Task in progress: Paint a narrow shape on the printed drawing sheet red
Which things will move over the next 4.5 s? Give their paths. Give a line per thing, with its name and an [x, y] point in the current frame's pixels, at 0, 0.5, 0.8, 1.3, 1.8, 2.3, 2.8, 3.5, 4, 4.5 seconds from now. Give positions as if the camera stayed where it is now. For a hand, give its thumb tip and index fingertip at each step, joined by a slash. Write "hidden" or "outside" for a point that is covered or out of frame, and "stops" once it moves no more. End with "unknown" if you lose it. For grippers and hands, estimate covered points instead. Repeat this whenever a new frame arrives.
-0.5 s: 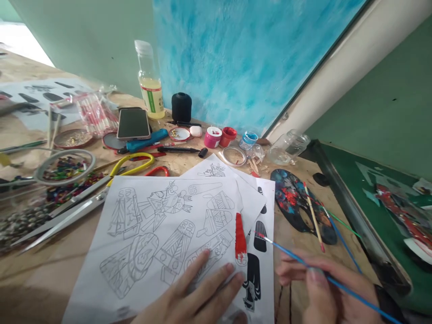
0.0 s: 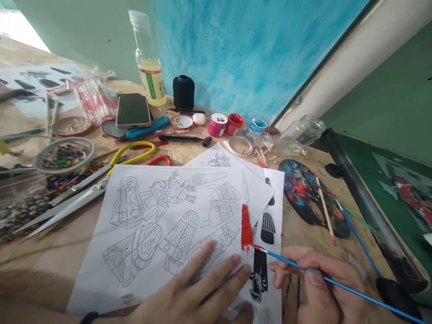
thin blue paintbrush with red-stained tip: [336, 279] [328, 283] stops
left hand: [229, 323]/[250, 308] outside/[251, 311] outside/[252, 309] outside/[251, 307] outside/[250, 306] outside/[250, 305] outside/[250, 309] outside/[250, 305] outside/[251, 311] outside/[250, 307]

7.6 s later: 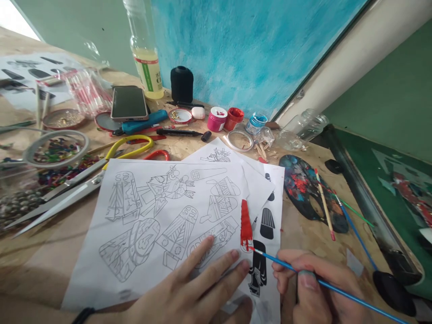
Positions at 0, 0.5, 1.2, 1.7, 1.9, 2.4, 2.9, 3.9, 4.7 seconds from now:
thin blue paintbrush with red-stained tip: [326, 284] [326, 284] [327, 282] [328, 280] [329, 280] [330, 277] [333, 281] [334, 278] [332, 274]
left hand: outside/[250, 299] outside/[250, 301] outside/[249, 308] outside/[250, 304] outside/[250, 300] outside/[249, 306] outside/[248, 302] stops
right hand: [295, 270]/[286, 265] [295, 271]/[289, 267] [301, 270]/[295, 266] [298, 269]/[289, 265] [310, 271]/[300, 267] [308, 269]/[298, 266] [310, 270]/[300, 266] [309, 263]/[297, 260] [307, 264]/[294, 262]

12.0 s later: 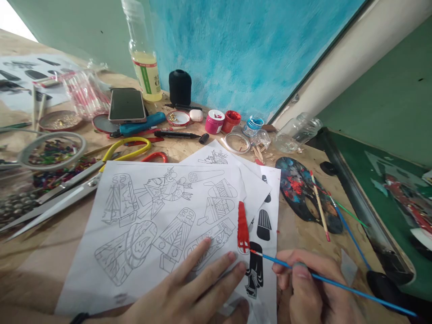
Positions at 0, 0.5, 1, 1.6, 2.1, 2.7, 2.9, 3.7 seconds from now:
thin blue paintbrush with red-stained tip: hidden hidden [322, 266] [334, 287] [333, 283] [334, 286] [335, 287] [331, 282]
left hand: outside/[246, 302] outside/[245, 306] outside/[245, 304] outside/[249, 313] outside/[246, 311] outside/[247, 305] outside/[248, 311] outside/[247, 309]

